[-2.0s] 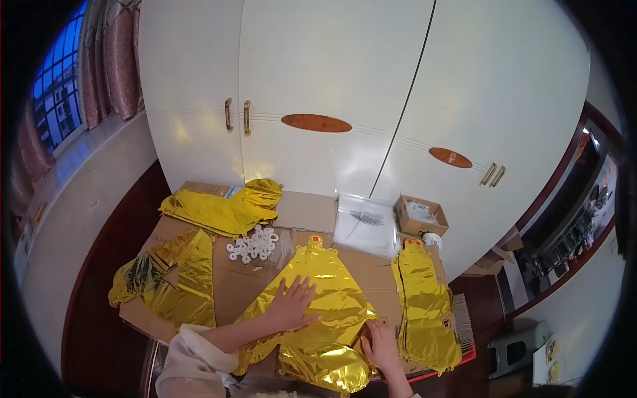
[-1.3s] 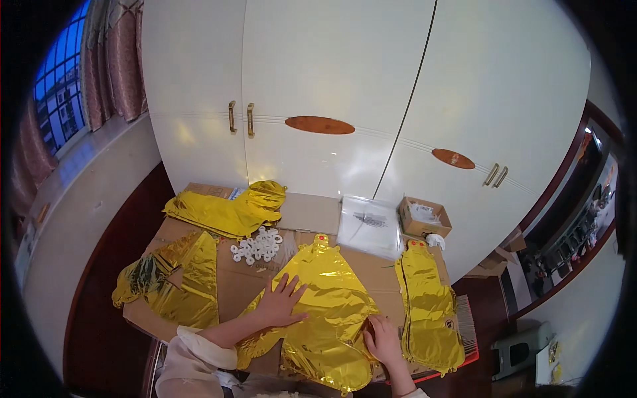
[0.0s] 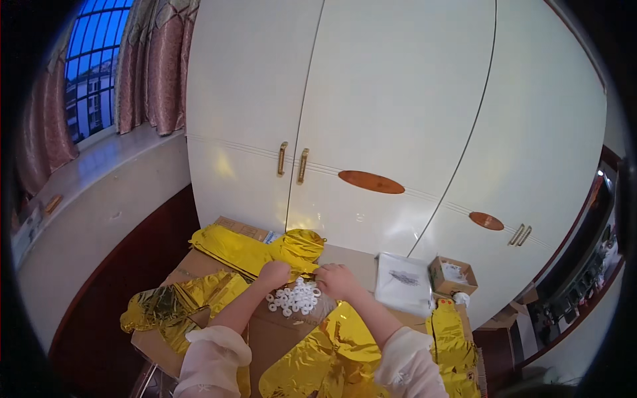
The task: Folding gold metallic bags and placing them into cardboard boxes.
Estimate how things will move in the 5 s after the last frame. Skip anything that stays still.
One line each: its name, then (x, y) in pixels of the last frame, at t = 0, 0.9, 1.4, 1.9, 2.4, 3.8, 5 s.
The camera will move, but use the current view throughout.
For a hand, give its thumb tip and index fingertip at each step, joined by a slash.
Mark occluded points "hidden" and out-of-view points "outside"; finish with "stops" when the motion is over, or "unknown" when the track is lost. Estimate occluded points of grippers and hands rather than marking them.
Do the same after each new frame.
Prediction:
left hand: (288, 274)/(284, 273) (279, 271)/(281, 269) (279, 273)/(278, 272) (274, 265)/(272, 267) (273, 275)/(277, 265) (276, 268)/(269, 270) (274, 209)/(268, 202)
right hand: (319, 282)/(316, 274) (290, 274)/(291, 272) (290, 275)/(292, 269) (291, 279)/(290, 272) (284, 273)/(289, 272) (284, 281)/(289, 267) (262, 311)/(295, 249)

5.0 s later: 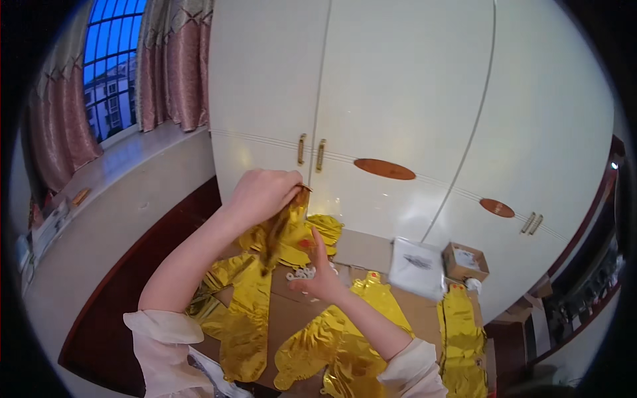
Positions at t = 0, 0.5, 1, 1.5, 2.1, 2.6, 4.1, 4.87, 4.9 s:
gold foil balloon bag with angled arms: (281, 227) (359, 275) (379, 253) (382, 252) (400, 324) (377, 322) (373, 311) stops
wide gold foil balloon bag with rounded end: (348, 346) (348, 346) (348, 346) (348, 346) (348, 346) (348, 346) (353, 387) stops
left hand: (297, 190)/(292, 184) (372, 217)/(367, 206) (402, 210)/(400, 201) (395, 207)/(392, 200) (359, 314)/(365, 304) (334, 374)/(335, 371) (359, 360)/(372, 333) unknown
right hand: (285, 282)/(317, 229) (426, 268)/(424, 265) (413, 285)/(438, 246) (421, 266)/(425, 260) (453, 351)/(448, 349) outside/(391, 397) (396, 351)/(402, 334) (396, 342)/(400, 337) (395, 345)/(399, 340)

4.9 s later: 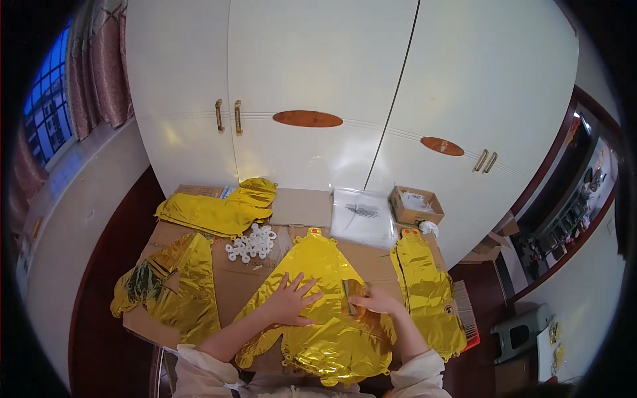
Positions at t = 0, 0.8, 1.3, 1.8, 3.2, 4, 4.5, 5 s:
right hand: (351, 302)/(355, 295) (340, 310)/(338, 294) (339, 318)/(336, 282) (339, 314)/(339, 279) (310, 370)/(309, 364) (342, 349)/(343, 337) (334, 356)/(339, 334) (334, 374)/(334, 333)

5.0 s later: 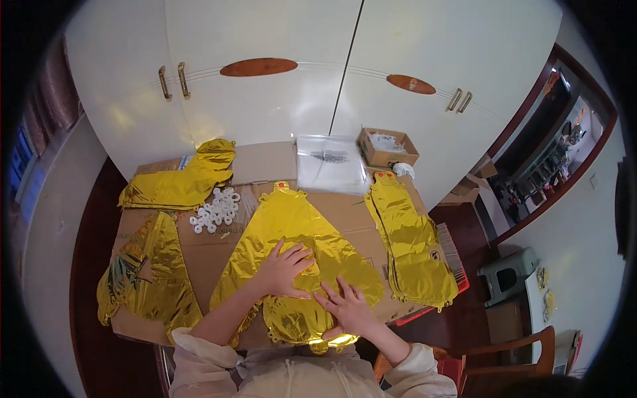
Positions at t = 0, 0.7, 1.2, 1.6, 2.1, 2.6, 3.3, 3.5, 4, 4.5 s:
right hand: (325, 338)/(316, 293) (351, 339)/(355, 339) (312, 349)/(313, 342) (330, 325)/(328, 313) (325, 327)/(322, 306) (325, 327)/(317, 293) (323, 327)/(320, 300) (327, 330)/(322, 313) (335, 341)/(327, 337) (344, 323)/(345, 309)

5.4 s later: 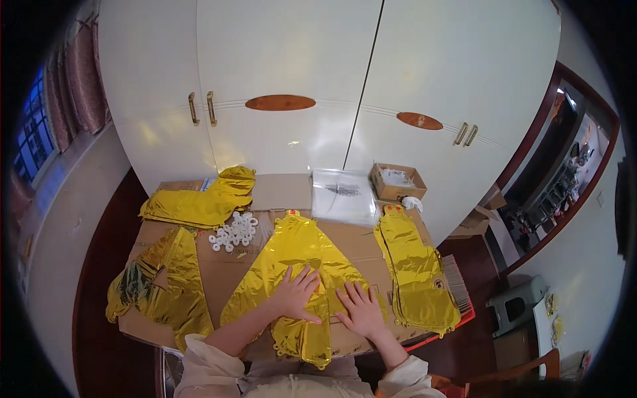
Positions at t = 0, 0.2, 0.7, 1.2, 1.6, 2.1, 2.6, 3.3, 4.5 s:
right hand: (337, 313)/(340, 290) (338, 317)/(338, 294) (363, 309)/(376, 290) (314, 313)/(319, 293) (348, 279)/(347, 263) (334, 290)/(330, 274) (321, 294)/(320, 275) (321, 288)/(321, 268) (318, 291)/(320, 268)

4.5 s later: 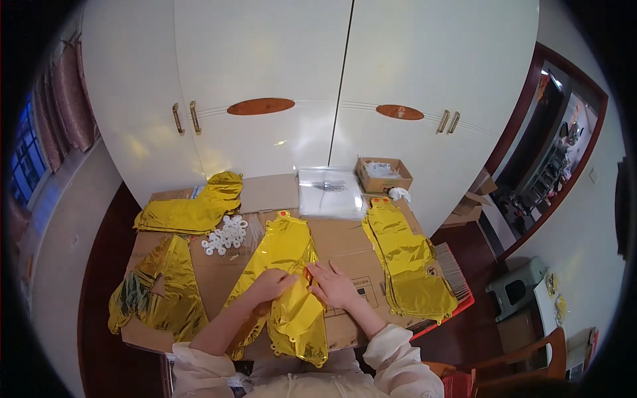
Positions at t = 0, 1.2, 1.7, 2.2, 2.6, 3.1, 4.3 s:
left hand: (293, 282)/(285, 287) (289, 288)/(282, 287) (291, 280)/(288, 269) (310, 267)/(314, 254) (311, 268)/(312, 242) unknown
right hand: (310, 288)/(311, 265) (311, 289)/(311, 265) (309, 292)/(311, 267) (309, 291)/(311, 268) (315, 298)/(312, 278) (332, 313)/(319, 305) (336, 321)/(323, 313)

